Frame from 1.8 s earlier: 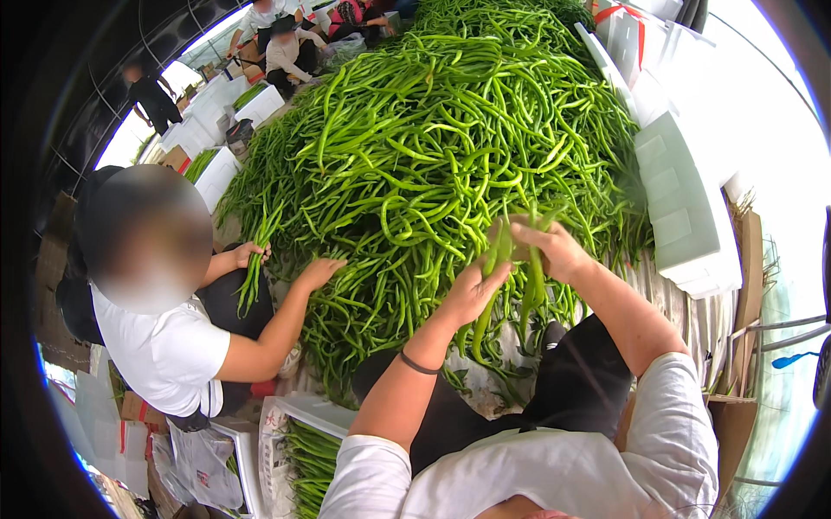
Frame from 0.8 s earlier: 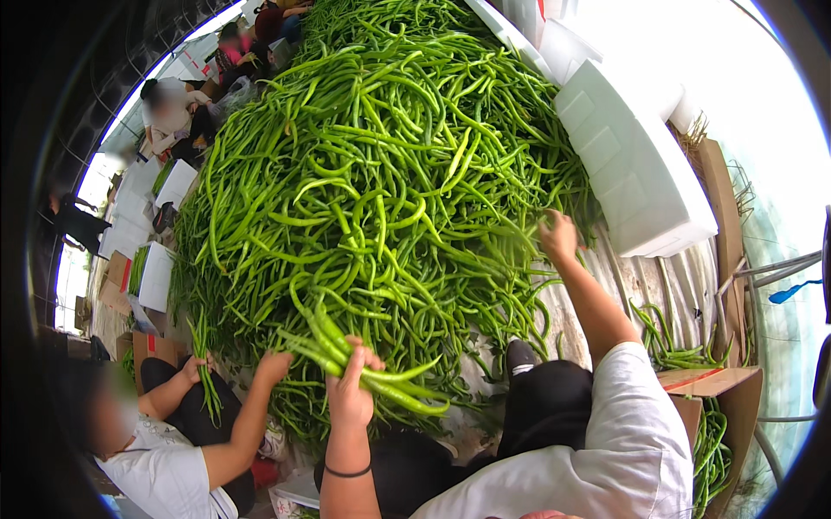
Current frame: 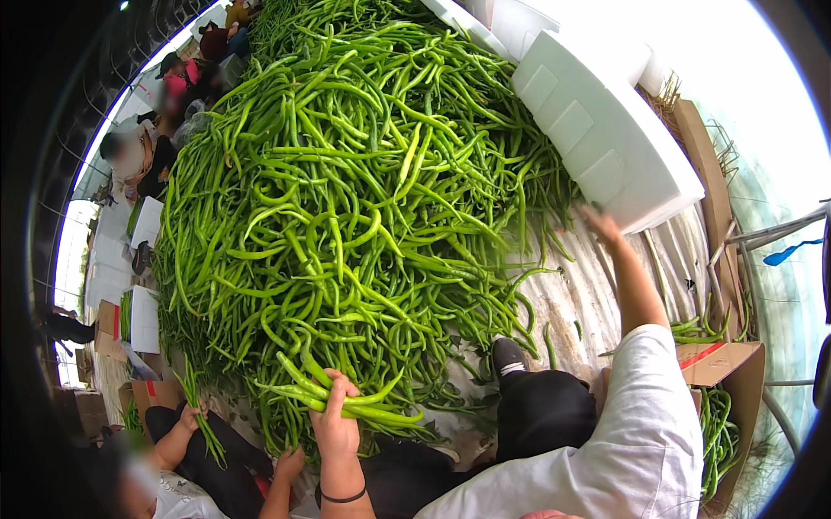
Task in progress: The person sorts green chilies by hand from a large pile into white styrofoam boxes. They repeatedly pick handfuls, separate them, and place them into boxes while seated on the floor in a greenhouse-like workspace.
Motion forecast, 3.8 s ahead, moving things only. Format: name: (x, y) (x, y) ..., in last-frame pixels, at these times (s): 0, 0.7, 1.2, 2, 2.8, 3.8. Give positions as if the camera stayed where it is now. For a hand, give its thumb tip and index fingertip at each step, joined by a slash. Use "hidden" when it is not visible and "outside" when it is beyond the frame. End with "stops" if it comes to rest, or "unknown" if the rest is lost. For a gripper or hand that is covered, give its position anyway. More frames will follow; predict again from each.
bunch of long green chilies: (345, 402) (338, 387) (328, 386) (307, 416) (331, 410) (342, 415)
small handful of green chilies: hidden hidden hidden (490, 300) (358, 390) hidden
left hand: (338, 383)/(334, 373) (336, 366)/(332, 360) (333, 370)/(327, 360) (325, 409)/(326, 405) (328, 399)/(322, 378) (342, 400)/(335, 370)
right hand: (577, 207)/(591, 199) (578, 168)/(582, 159) (455, 174)/(440, 144) (457, 242)/(448, 222) (292, 378)/(296, 351) (281, 373)/(280, 351)

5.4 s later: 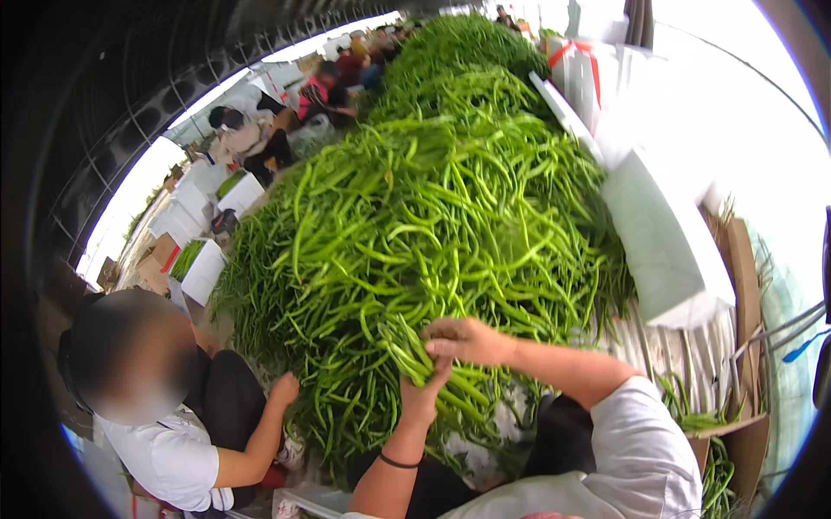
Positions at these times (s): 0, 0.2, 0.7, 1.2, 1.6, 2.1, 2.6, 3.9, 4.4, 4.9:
bunch of long green chilies: (428, 370) (419, 377) (420, 361) (422, 369) (429, 383) (429, 365) (426, 366) (357, 391) (363, 379) (363, 386)
single long green chili: hidden hidden hidden (556, 340) (499, 421) hidden hidden hidden hidden hidden
left hand: (445, 369)/(431, 351) (433, 369)/(416, 347) (433, 362)/(417, 339) (434, 366)/(428, 347) (407, 362)/(418, 349) (440, 360)/(429, 342) (431, 362)/(420, 345) (347, 378)/(336, 358) (344, 370)/(340, 349) (348, 374)/(341, 352)
right hand: (430, 343)/(427, 336) (513, 261)/(508, 257) (531, 259)/(527, 251) (533, 301)/(527, 295) (475, 392)/(455, 391) (466, 390)/(460, 389) (545, 252)/(559, 227) (511, 315)/(506, 317) (511, 335)/(499, 329) (506, 322)/(497, 321)

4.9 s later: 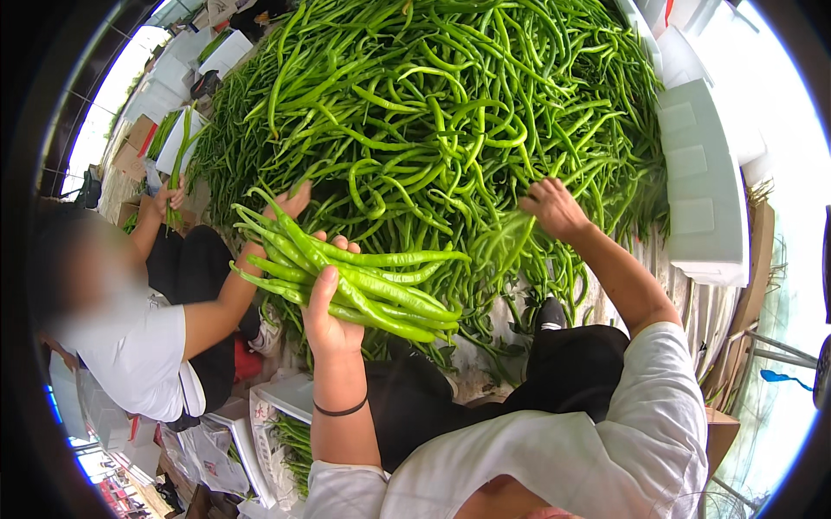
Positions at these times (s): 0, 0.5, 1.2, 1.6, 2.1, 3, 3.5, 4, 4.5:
bunch of long green chilies: (351, 285) (362, 278) (372, 271) (376, 271) (380, 271) (380, 270) (384, 270) (380, 272) (375, 273)
left hand: (330, 270)/(322, 233) (342, 262)/(334, 229) (352, 259)/(343, 221) (358, 255)/(349, 222) (363, 255)/(353, 218) (360, 258)/(349, 220) (366, 256)/(357, 220) (364, 259)/(354, 222) (358, 261)/(348, 223)
right hand: (534, 210)/(523, 206) (519, 258)/(519, 256) (597, 220)/(593, 212) (591, 224)/(587, 215) (582, 222)/(582, 214) (571, 231)/(587, 215) (568, 238)/(576, 217) (562, 233)/(566, 215) (570, 227)/(579, 219)

